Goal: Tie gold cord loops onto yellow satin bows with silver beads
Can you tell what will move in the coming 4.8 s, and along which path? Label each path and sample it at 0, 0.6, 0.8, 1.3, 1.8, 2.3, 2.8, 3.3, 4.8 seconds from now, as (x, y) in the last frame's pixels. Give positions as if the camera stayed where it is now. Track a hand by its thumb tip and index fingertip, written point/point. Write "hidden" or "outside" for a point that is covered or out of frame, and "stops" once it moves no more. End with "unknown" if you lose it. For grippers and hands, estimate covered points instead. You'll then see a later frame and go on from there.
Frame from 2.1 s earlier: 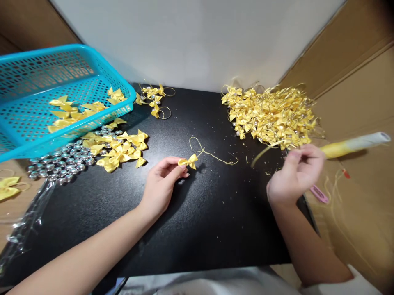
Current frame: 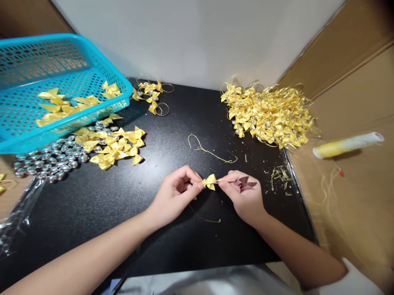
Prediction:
yellow satin bow: (208, 182) (208, 181) (211, 193) (211, 191) (207, 188) (202, 182) (202, 183) (202, 183) (203, 186)
silver bead: hidden (206, 178) (209, 186) (215, 187) (212, 186) (204, 175) (205, 176) (205, 176) (208, 181)
pink thread snips: (241, 184) (249, 182) (244, 186) (236, 190) (233, 187) (217, 190) (215, 185) (214, 185) (259, 157)
left hand: (204, 184)/(199, 187) (201, 187)/(207, 185) (202, 189)/(206, 195) (203, 194)/(204, 199) (209, 192)/(208, 190) (203, 185)/(200, 186) (203, 186)/(201, 186) (203, 186)/(202, 186) (204, 189)/(212, 179)
right hand: (218, 182)/(218, 187) (224, 181)/(221, 172) (219, 184)/(212, 184) (213, 188)/(211, 188) (211, 189)/(210, 187) (223, 188)/(217, 198) (221, 184)/(217, 193) (219, 185)/(217, 194) (259, 159)/(255, 155)

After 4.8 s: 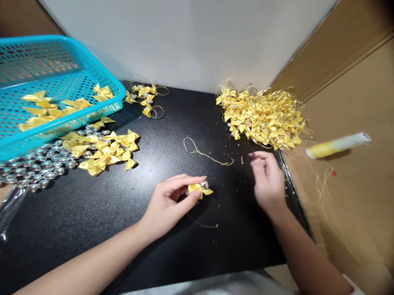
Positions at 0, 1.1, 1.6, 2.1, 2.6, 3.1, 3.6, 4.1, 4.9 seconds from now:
yellow satin bow: (200, 190) (203, 191) (205, 190) (203, 193) (204, 188) (198, 180) (202, 184) (207, 194) (204, 191)
silver bead: (204, 185) (214, 175) stops
pink thread snips: (255, 159) (302, 177) stops
short gold cord scrap: hidden hidden hidden hidden hidden hidden (212, 193) (209, 196) (203, 201)
left hand: (200, 194)/(209, 183) (201, 194)/(206, 186) (204, 194)/(206, 198) (203, 192)/(203, 202) (201, 191)/(200, 202) (197, 181)/(195, 194) (196, 185)/(195, 192) (201, 199)/(205, 188) (204, 193)/(200, 191)
right hand: (256, 161)/(251, 157) (215, 177)/(214, 176) (208, 193)/(205, 189) (212, 188)/(207, 191) (209, 192)/(206, 194) (216, 196)/(212, 205) (232, 169)/(235, 164) (220, 199)/(213, 206) (210, 192)/(211, 194)

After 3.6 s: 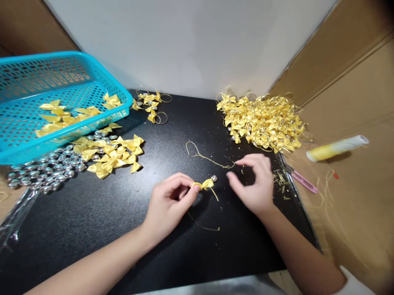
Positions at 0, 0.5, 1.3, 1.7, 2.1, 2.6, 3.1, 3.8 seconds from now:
yellow satin bow: (204, 185) (209, 195) (206, 193) (207, 193) (204, 196) (207, 194) (209, 196) (202, 188)
short gold cord scrap: (214, 194) (211, 197) (205, 203) hidden hidden hidden hidden (246, 174)
left hand: (198, 187)/(198, 194) (203, 200)/(207, 189) (206, 194)/(202, 192) (206, 197)/(203, 191) (206, 199)/(206, 195) (203, 199)/(206, 199) (206, 202)/(209, 204) (201, 189)/(202, 182)
right hand: (233, 171)/(236, 166) (221, 200)/(215, 206) (212, 194)/(213, 195) (216, 196)/(215, 199) (214, 194)/(213, 200) (223, 187)/(220, 191) (217, 190)/(216, 197) (233, 172)/(233, 163)

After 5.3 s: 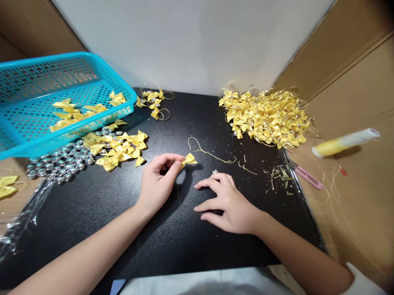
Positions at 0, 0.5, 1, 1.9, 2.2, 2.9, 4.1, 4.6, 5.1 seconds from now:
pink thread snips: (306, 175) (306, 175) (306, 175) (320, 170) (292, 194) (293, 191) (306, 191) (327, 179) (319, 177)
long gold twist tie: (180, 199) (180, 199) (180, 199) (256, 178) (282, 177) (291, 183) (287, 183) (226, 198) (238, 215)
left hand: (182, 162)/(183, 161) (188, 168)/(192, 163) (213, 209)/(210, 195) (263, 181)/(251, 194) (286, 181)/(281, 193) (292, 184)/(291, 197) (287, 183)/(285, 197) (269, 237)/(259, 242) (248, 259)/(259, 257)
right hand: (202, 217)/(196, 213) (220, 176)/(218, 175) (227, 166)/(223, 167) (317, 171)/(314, 172) (299, 191)/(276, 198) (302, 188)/(283, 200) (311, 188)/(291, 192) (320, 179)/(317, 176) (314, 178)/(315, 175)

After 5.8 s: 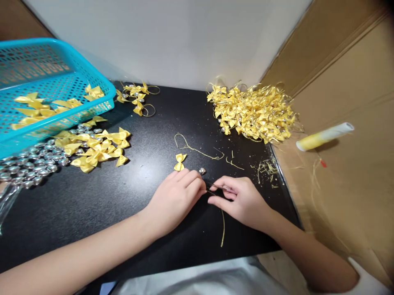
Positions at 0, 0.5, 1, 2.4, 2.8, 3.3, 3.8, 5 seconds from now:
pink thread snips: (225, 189) (228, 175) (224, 170) (223, 184) (222, 184) (221, 184) (221, 183) (303, 177)
long gold twist tie: (222, 215) (217, 202) (208, 208) (195, 217) (194, 218) (194, 218) (194, 218) (197, 205)
left hand: (204, 188)/(200, 191) (212, 178)/(212, 177) (213, 180)/(210, 185) (208, 190)/(206, 193) (208, 190)/(205, 193) (209, 190)/(204, 193) (208, 191)/(203, 194) (173, 144)/(177, 138)
right hand: (207, 201)/(213, 196) (210, 181)/(218, 185) (221, 171)/(216, 182) (215, 185)/(218, 195) (214, 186)/(216, 194) (214, 186)/(216, 194) (214, 186)/(217, 195) (294, 171)/(299, 169)

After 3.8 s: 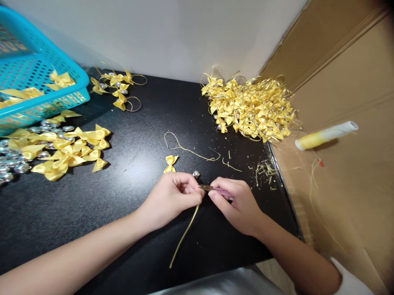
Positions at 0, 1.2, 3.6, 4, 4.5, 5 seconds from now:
pink thread snips: (217, 191) (304, 180) (321, 204) stops
long gold twist tie: (186, 232) (190, 213) stops
gold cord loop: (183, 148) (183, 149) hidden hidden (160, 144) (166, 139)
left hand: (202, 200)/(197, 203) (162, 145)/(167, 138) unknown
right hand: (209, 192)/(212, 201) (294, 173)/(298, 170) (147, 171)/(141, 148) (217, 170)/(222, 157) (161, 159)/(148, 141) (170, 141)/(164, 141)

